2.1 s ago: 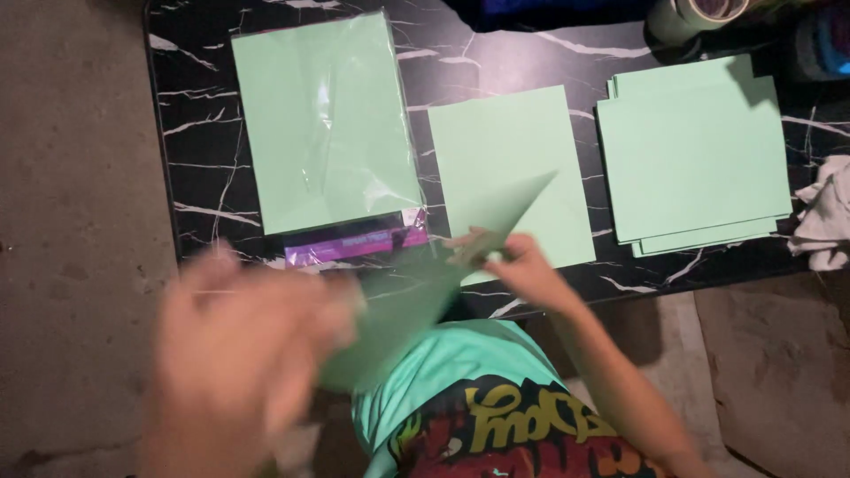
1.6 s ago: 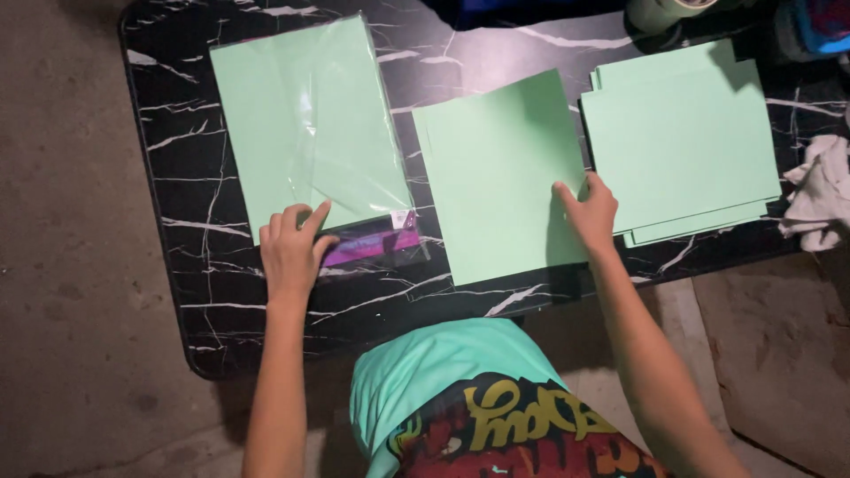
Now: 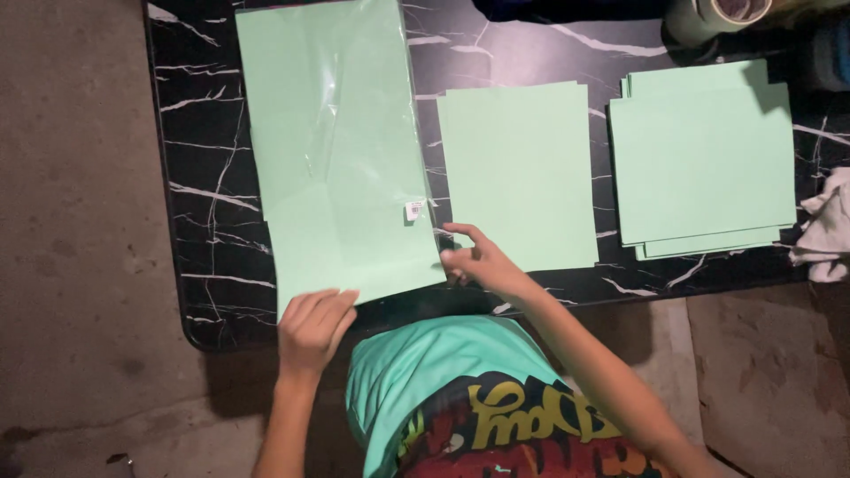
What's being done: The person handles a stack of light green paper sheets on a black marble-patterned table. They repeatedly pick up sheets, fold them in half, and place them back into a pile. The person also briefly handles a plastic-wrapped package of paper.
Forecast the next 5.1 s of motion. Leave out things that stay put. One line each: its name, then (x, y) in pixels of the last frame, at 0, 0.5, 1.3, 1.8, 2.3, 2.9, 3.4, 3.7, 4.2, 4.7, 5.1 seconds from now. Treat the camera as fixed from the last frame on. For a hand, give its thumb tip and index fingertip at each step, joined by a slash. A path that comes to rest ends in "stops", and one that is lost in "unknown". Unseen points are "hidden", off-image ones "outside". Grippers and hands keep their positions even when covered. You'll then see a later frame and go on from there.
light green paper sheet: (352, 232) (393, 318) (510, 191) (515, 184) (515, 184) hidden hidden hidden hidden hidden hidden
light green paper sheet: hidden hidden hidden (349, 248) (445, 238) (517, 175) (518, 161) (518, 161) (518, 161) hidden hidden
light green paper sheet: hidden hidden hidden hidden hidden hidden (344, 193) (342, 222) (477, 264) (512, 218) (509, 204)
left hand: (352, 309)/(353, 291) (293, 400)/(291, 351) (321, 217)/(327, 191) (337, 326)/(353, 309) (355, 231)/(339, 211) (320, 231)/(320, 201) (319, 264)/(320, 257) (327, 292)/(327, 279) (438, 224)/(448, 210) (478, 137)/(476, 127) (468, 150)/(437, 111)
right hand: (446, 261)/(451, 229) (486, 337)/(447, 287) (554, 224)/(596, 196) (532, 224)/(576, 180) (509, 255)/(500, 227) (551, 203)/(588, 182) (551, 205)/(591, 178) (549, 205)/(590, 178) (551, 205)/(586, 177) (560, 206)/(585, 179) (585, 182)/(589, 177)

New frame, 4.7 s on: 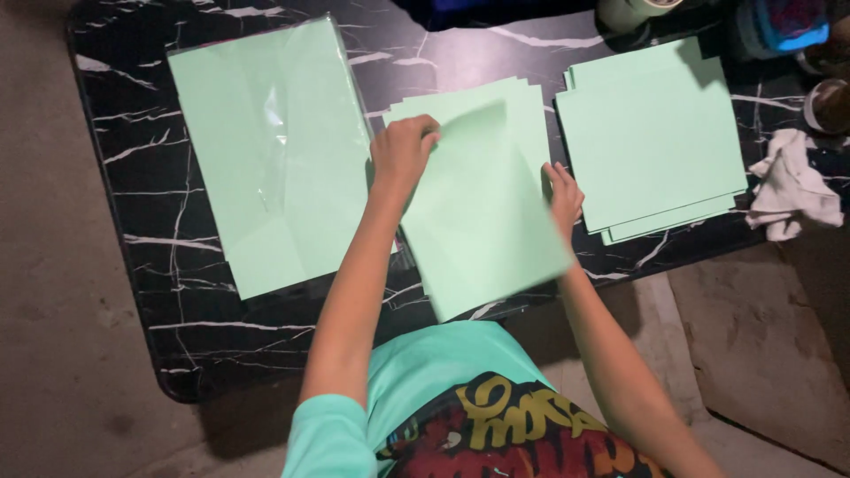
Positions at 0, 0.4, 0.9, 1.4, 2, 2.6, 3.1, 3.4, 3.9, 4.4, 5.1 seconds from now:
pile of light green paper: (511, 133) (511, 133) (473, 191) (553, 191) (543, 142) (551, 97) (504, 169) (506, 172) (505, 174) (519, 82) (490, 184)
light green paper sheet: (481, 212) (477, 199) (473, 190) hidden hidden hidden hidden hidden hidden hidden hidden
light green paper sheet: hidden hidden hidden hidden hidden hidden (295, 178) (298, 183) (311, 281) (460, 220) (487, 183)
left hand: (437, 136)/(434, 127) (429, 151)/(393, 116) (446, 189)/(390, 163) (476, 180)/(461, 162) (446, 183)/(417, 166) (442, 180)/(438, 164) (307, 287)/(274, 255) (285, 271)/(286, 259) (306, 377)/(307, 356) (398, 142)/(397, 115) (437, 142)/(424, 94)
right hand: (528, 195)/(548, 166) (547, 169)/(551, 163) (514, 181)/(555, 156) (592, 223)/(587, 169) (542, 199)/(549, 184) (534, 180)/(536, 171) (534, 209)/(543, 209) (534, 210)/(544, 205) (534, 212)/(546, 207) (538, 217)/(534, 206) (528, 195)/(539, 204)

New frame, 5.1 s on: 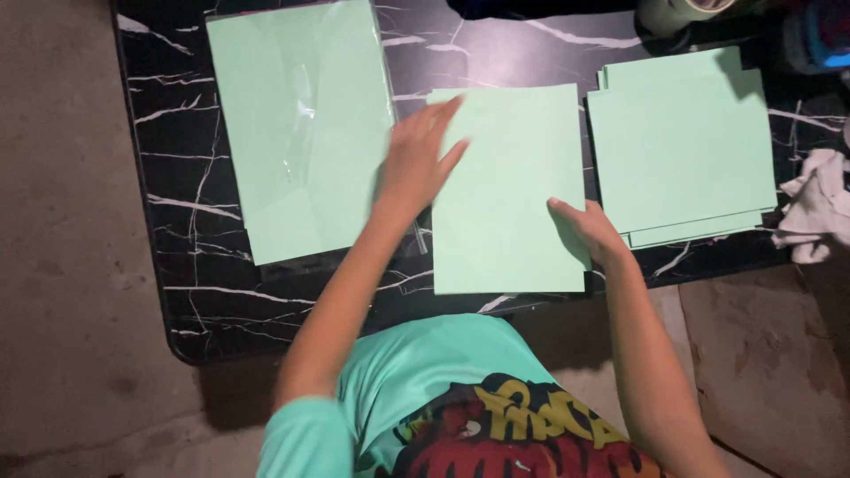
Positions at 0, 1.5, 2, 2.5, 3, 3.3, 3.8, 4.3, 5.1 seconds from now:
pile of light green paper: (509, 190) (513, 184) (512, 187) (558, 146) (505, 171) (506, 179) (507, 185) stops
light green paper sheet: hidden (315, 148) (318, 318) (480, 212) (505, 199) (507, 183) (507, 187) stops
light green paper sheet: hidden hidden hidden hidden hidden hidden (312, 112) (317, 118) (322, 273)
left hand: (465, 145)/(457, 97) (296, 231)/(293, 225) (263, 444)/(277, 422) (449, 91)/(445, 83) (471, 107)/(465, 103) (464, 109)/(457, 80) (328, 229)/(310, 198) (310, 216)/(311, 207) (297, 379)/(297, 358)

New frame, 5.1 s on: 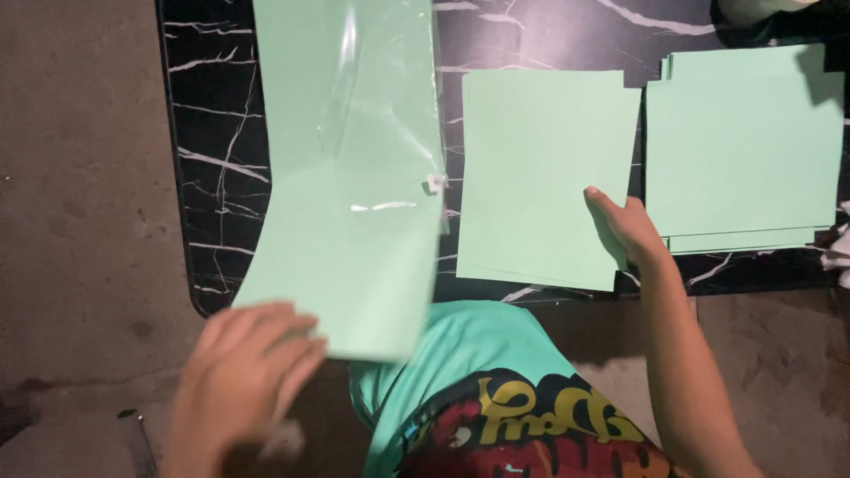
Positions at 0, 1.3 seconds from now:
light green paper sheet: (348, 252) (539, 178)
left hand: (311, 356)/(314, 334) (408, 100)/(407, 81)

